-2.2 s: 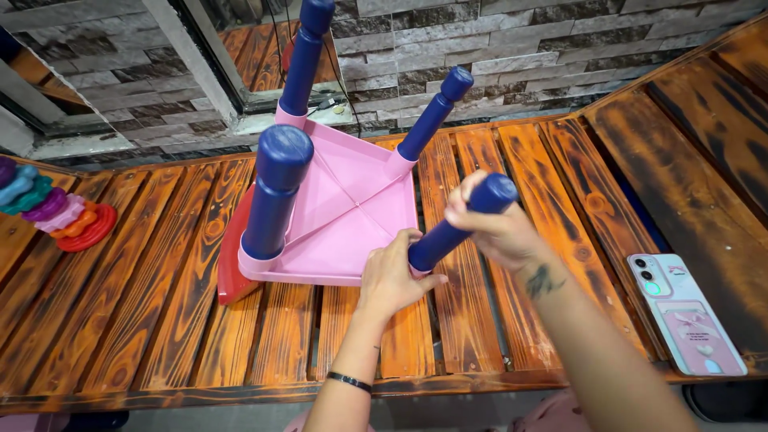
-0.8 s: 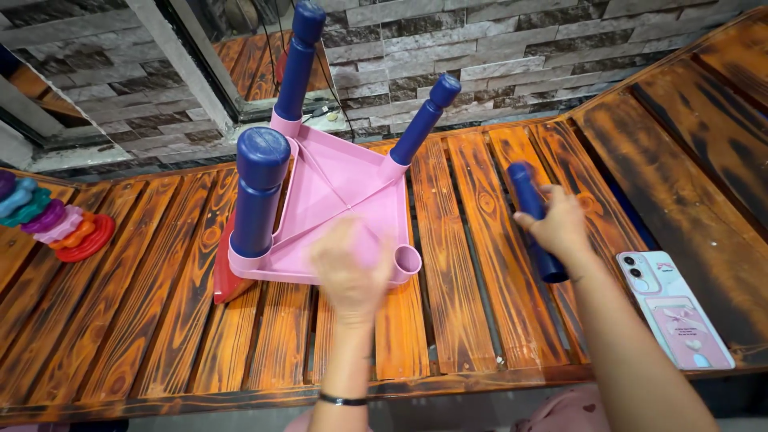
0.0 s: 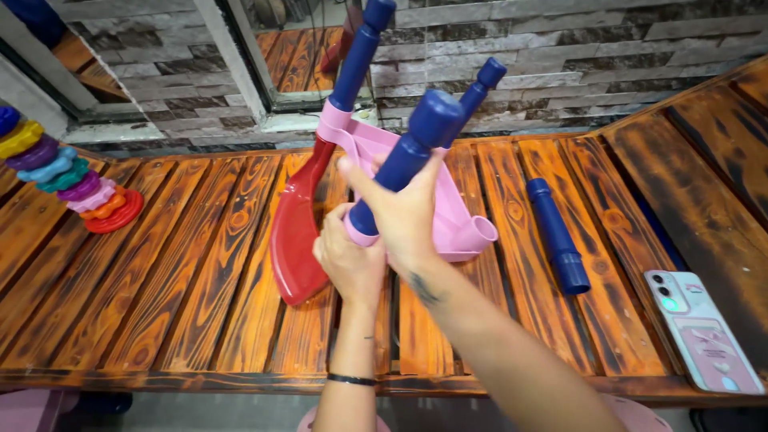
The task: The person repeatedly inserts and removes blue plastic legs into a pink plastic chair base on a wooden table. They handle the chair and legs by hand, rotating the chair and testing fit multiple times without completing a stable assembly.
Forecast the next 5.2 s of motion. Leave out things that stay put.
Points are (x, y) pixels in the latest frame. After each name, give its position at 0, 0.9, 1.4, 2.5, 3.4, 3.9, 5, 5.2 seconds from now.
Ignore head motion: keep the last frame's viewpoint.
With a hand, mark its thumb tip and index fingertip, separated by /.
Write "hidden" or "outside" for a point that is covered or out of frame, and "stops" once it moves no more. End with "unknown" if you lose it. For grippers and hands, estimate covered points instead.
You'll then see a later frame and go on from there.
pink chair base with red backrest: (378, 198) (362, 200) (362, 200) (363, 196) (374, 198) (380, 218) (349, 247) (358, 242)
blue plastic chair leg: (404, 162) (418, 150) (409, 148) (412, 142) (615, 208) (620, 236) (617, 228) (617, 228)
blue plastic chair leg: (474, 98) (462, 79) (465, 77) (465, 71) (480, 119) (503, 151) (507, 211) (513, 212)
blue plastic chair leg: (361, 54) (353, 66) (356, 70) (357, 64) (369, 61) (391, 67) (393, 87) (410, 87)
left hand: (387, 221)/(352, 207) (397, 218)/(362, 200) (397, 223)/(367, 200) (399, 217)/(365, 196) (476, 273)/(456, 236) (447, 255)/(425, 262) (423, 272)/(432, 243) (425, 282)/(436, 243)
right hand: (360, 166)/(405, 143) (371, 158)/(405, 150) (382, 183)/(382, 153) (370, 153)/(404, 142) (599, 230)/(630, 201) (569, 205)/(591, 184) (478, 227)/(496, 213) (489, 232)/(505, 209)

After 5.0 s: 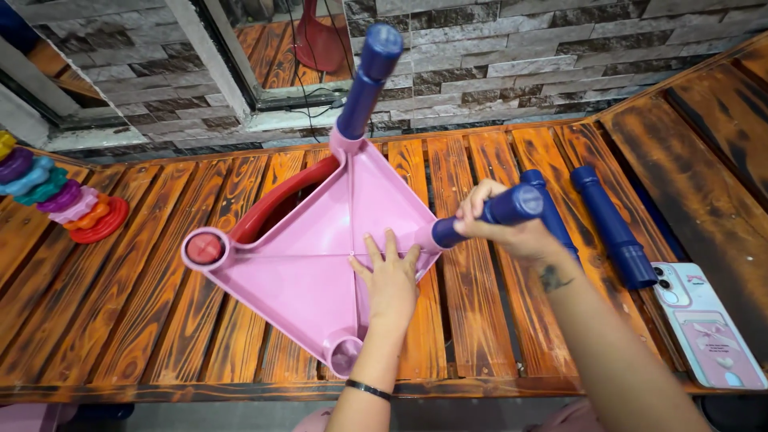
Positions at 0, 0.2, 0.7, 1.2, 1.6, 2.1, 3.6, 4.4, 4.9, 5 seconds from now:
pink chair base with red backrest: (330, 252) (339, 246) (329, 248) (329, 247) (330, 246) (347, 241) (370, 235) (384, 238) (379, 232) (385, 231)
blue plastic chair leg: (488, 216) (495, 218) (486, 217) (672, 178) (623, 200) (642, 222) stops
blue plastic chair leg: (368, 82) (386, 80) (376, 80) (376, 80) (376, 80) (426, 85) (466, 84) (489, 79) (469, 74) (489, 72)
left hand: (408, 274)/(416, 244) (410, 285)/(420, 245) (405, 282)/(413, 246) (403, 287)/(411, 249) (402, 291)/(411, 252) (413, 284)/(429, 270) (427, 281)/(439, 281) (432, 287)/(448, 280) (323, 233)/(284, 235) (315, 225)/(287, 237)
right hand: (460, 230)/(479, 215) (472, 236)/(487, 212) (453, 245)/(461, 219) (644, 182)/(679, 159) (609, 201)/(636, 175) (405, 105)/(449, 57) (425, 124)/(427, 91) (447, 111)/(462, 77) (458, 84)/(446, 28) (470, 21)/(458, 9)

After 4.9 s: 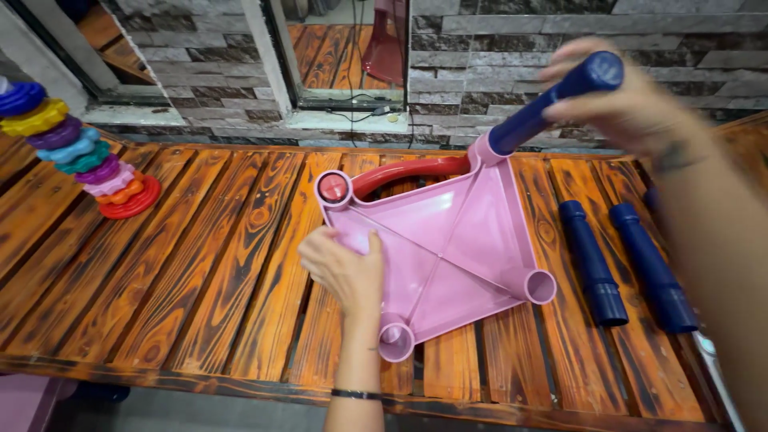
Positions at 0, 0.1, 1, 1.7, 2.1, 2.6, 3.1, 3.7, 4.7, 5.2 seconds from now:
pink chair base with red backrest: (432, 246) (435, 246) (371, 187) (387, 185) (398, 181) (402, 209) (398, 213) (429, 207) (464, 222) (448, 222)
blue plastic chair leg: (592, 263) (592, 263) (592, 263) (592, 263) (592, 263) (592, 263) (592, 263) (592, 263) (693, 157) (573, 177)
blue plastic chair leg: (556, 103) (561, 104) (571, 178) (596, 161) (611, 182) (693, 131) (674, 240) (654, 287) (649, 281) (647, 277)
left hand: (375, 240)/(337, 235) (366, 230)/(335, 238) (323, 245)/(310, 231) (338, 232)/(329, 234) (349, 235)/(342, 239) (335, 230)/(337, 239) (358, 240)/(336, 241) (426, 266)/(393, 256) (529, 275)/(490, 231) (533, 287)/(491, 239)
right hand: (557, 112)/(554, 56) (589, 53)/(570, 40) (554, 199)/(544, 172) (591, 175)/(598, 156) (578, 202)/(586, 195) (699, 145)/(675, 110) (686, 266)/(680, 226) (659, 272)/(622, 255) (592, 216)/(619, 187) (506, 245)/(506, 223)

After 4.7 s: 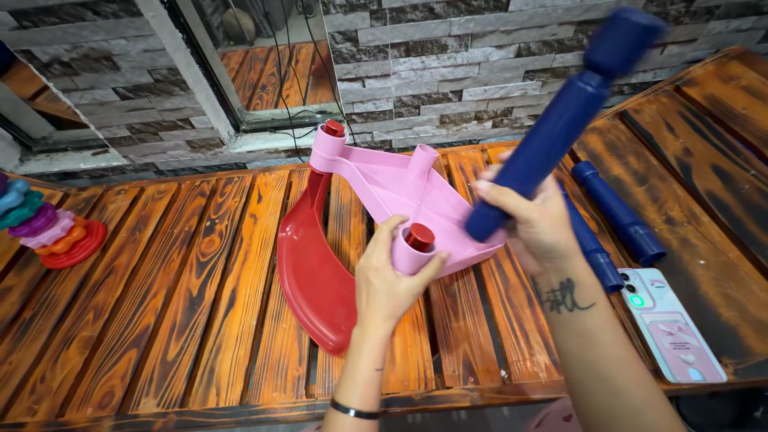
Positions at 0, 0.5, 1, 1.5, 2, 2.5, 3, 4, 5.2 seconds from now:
pink chair base with red backrest: (378, 216) (368, 219) (370, 217) (383, 217) (378, 214) (384, 211) (383, 233) (372, 228) (392, 221)
blue plastic chair leg: (562, 126) (468, 160) (468, 169) (485, 178) (464, 187) (467, 185) (500, 145) (391, 79) (372, 78)
blue plastic chair leg: (559, 240) (551, 237) (551, 237) (551, 237) (551, 237) (551, 237) (551, 237) (545, 228) (245, 228)
left hand: (442, 254)/(404, 220) (450, 265)/(410, 227) (432, 272)/(416, 239) (444, 281)/(426, 248) (426, 279)/(417, 247) (435, 271)/(416, 242) (441, 264)/(401, 213) (323, 239)/(298, 239) (307, 224)/(283, 207)
right hand: (487, 192)/(506, 162) (417, 231)/(414, 210) (422, 212)/(415, 183) (448, 182)/(458, 174) (421, 201)/(432, 190) (416, 196)/(434, 191) (455, 230)/(480, 196) (512, 250)/(541, 222) (407, 304)/(415, 234)

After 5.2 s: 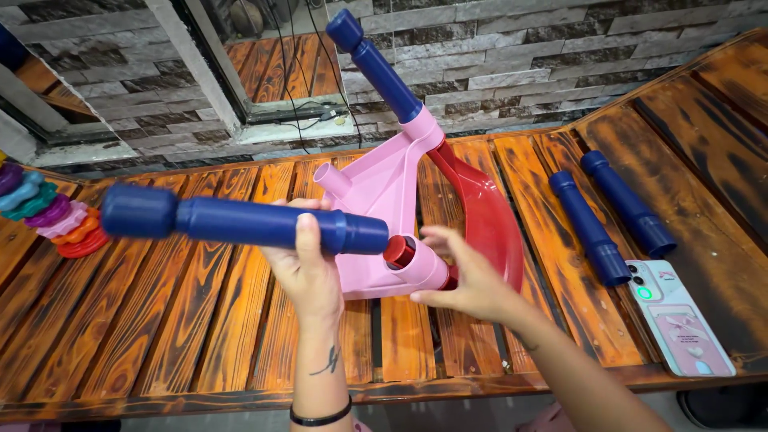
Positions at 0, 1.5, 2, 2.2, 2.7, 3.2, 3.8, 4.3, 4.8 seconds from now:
pink chair base with red backrest: (396, 214) (408, 206) (388, 226) (378, 226) (385, 206) (352, 226) (360, 220) stops
blue plastic chair leg: (374, 66) (379, 71) (336, 74) (325, 76) (316, 67) (211, 151) (221, 145) (227, 141) (233, 143)
blue plastic chair leg: (589, 228) (589, 228) (589, 228) (589, 228) (589, 228) (590, 230) (541, 210) (494, 246) (490, 241)
blue plastic chair leg: (246, 222) (345, 215) (379, 198) (411, 181) (465, 133) (417, 90) (423, 78) (431, 77) (437, 78)
left hand: (309, 218)/(285, 200) (393, 228)/(375, 218) (389, 263)/(381, 224) (340, 266)/(332, 242) (372, 298)/(384, 286) (444, 276)/(421, 264) (463, 262)/(443, 227) (463, 261)/(443, 226) (445, 257)/(445, 230)
right hand: (412, 297)/(420, 227) (396, 282)/(404, 245) (428, 265)/(421, 223) (450, 239)/(463, 192) (450, 239)/(490, 202) (549, 229)/(575, 200) (488, 225)/(511, 202) (460, 257)/(470, 237) (447, 241)/(469, 228)

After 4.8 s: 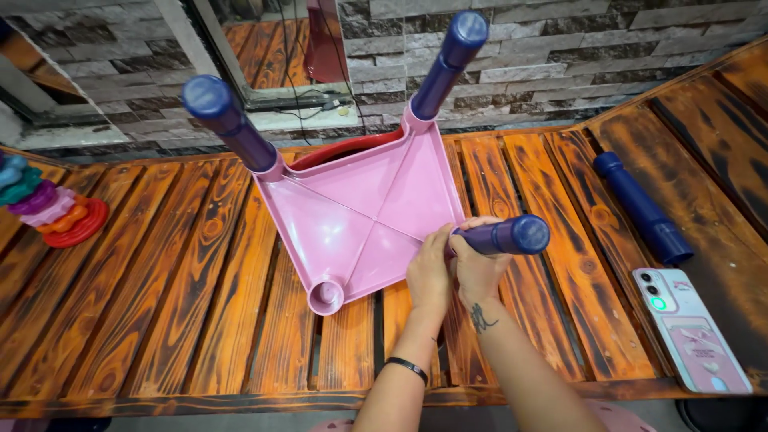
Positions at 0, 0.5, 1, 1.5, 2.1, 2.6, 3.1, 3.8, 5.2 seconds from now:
pink chair base with red backrest: (366, 214) (371, 208) (420, 200) (377, 205) (357, 210) (360, 211) (362, 213) (384, 199) (376, 221)
blue plastic chair leg: (229, 125) (242, 139) (350, 159) (333, 177) (321, 187) (323, 185) (331, 187) (431, 154) (501, 161)
blue plastic chair leg: (499, 238) (511, 205) (583, 154) (502, 120) (471, 114) (470, 114) (468, 117) (505, 62) (446, 88)
blue plastic chair leg: (643, 209) (643, 209) (622, 207) (697, 157) (535, 217) (523, 225) (508, 230) (555, 183) (570, 149)
blue plastic chair leg: (448, 66) (432, 55) (469, 40) (373, 43) (339, 47) (342, 45) (344, 49) (373, 33) (345, 59)
left hand: (447, 253)/(447, 224) (370, 319)/(359, 251) (468, 323)/(447, 266) (453, 285)/(410, 283) (455, 285)/(423, 230) (452, 288)/(431, 257) (454, 284)/(433, 260) (408, 243)/(375, 210) (471, 263)/(443, 229)
right hand: (450, 236)/(474, 224) (467, 234)/(488, 200) (610, 234)/(647, 219) (529, 203)/(564, 175) (442, 257)/(449, 241) (496, 213)/(502, 197) (482, 201)/(496, 207) (564, 155)/(624, 139) (444, 188)/(470, 164)

